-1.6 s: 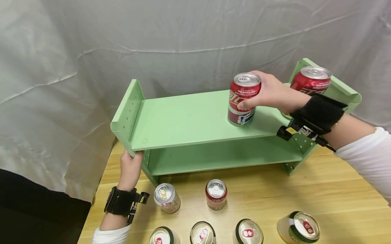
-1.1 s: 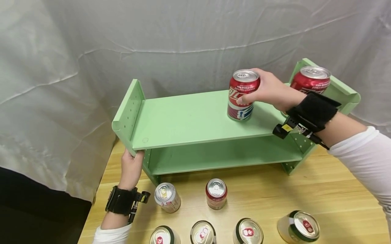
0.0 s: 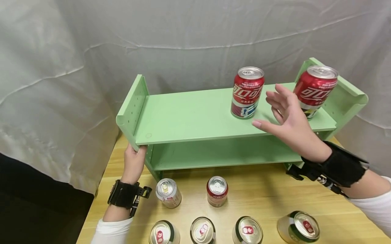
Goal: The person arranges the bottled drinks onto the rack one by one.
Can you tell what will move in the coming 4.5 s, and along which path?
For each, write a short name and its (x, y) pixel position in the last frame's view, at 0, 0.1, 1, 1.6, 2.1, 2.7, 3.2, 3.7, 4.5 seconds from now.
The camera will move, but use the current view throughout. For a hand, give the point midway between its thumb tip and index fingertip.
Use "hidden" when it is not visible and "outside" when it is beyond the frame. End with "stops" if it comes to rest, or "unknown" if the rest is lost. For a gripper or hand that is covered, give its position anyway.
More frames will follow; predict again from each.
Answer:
right hand: (267, 103) (268, 106) (239, 151) (227, 171) (215, 183) (214, 190) (214, 192) stops

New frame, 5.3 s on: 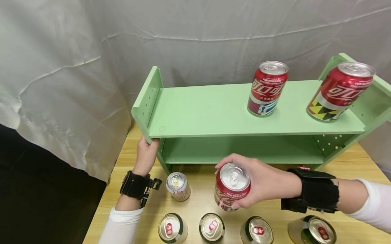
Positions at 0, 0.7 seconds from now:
red Coca-Cola can with blue and maroon band: (232, 187) (241, 169)
right hand: (227, 186) (232, 168)

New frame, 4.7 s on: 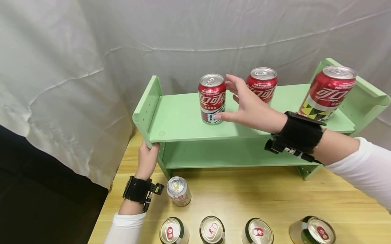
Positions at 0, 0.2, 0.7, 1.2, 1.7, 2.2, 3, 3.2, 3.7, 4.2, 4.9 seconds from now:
right hand: (223, 96) (223, 101) (221, 115) (208, 144) (191, 163) (178, 176) (174, 185) (176, 187) (176, 190) (178, 191) (181, 189)

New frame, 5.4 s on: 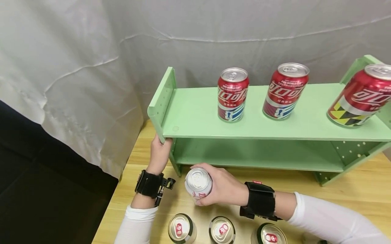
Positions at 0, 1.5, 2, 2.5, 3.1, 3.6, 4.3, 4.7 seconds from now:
white Coca-Cola can: (199, 184) (196, 132) (190, 113) (189, 107) (185, 100) (185, 100) (185, 99) (183, 98)
right hand: (195, 186) (190, 129) (187, 108) (186, 102) (184, 94) (187, 90) (188, 89) (198, 102)

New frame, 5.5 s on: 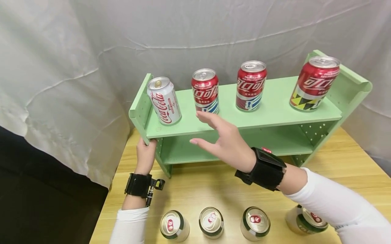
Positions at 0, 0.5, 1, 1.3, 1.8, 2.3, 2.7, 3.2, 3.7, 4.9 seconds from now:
green and gold can: (307, 219) (307, 219) (307, 219) (307, 219) (307, 219) (307, 219) (307, 219) (307, 219) (306, 215) (306, 206)
right hand: (196, 127) (219, 136) (240, 146) (254, 152) (277, 172) (302, 189) (311, 200) (308, 207) (304, 211) (304, 204)

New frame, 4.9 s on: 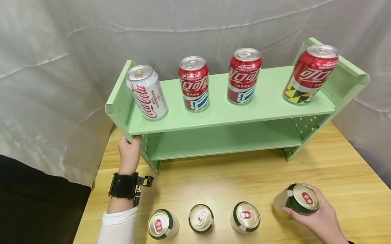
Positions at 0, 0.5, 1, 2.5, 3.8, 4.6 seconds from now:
green and gold can: (296, 201) (297, 189) (299, 166) (293, 134) (281, 126) (282, 124)
right hand: (293, 197) (293, 184) (297, 162) (291, 126) (279, 112) (287, 120)

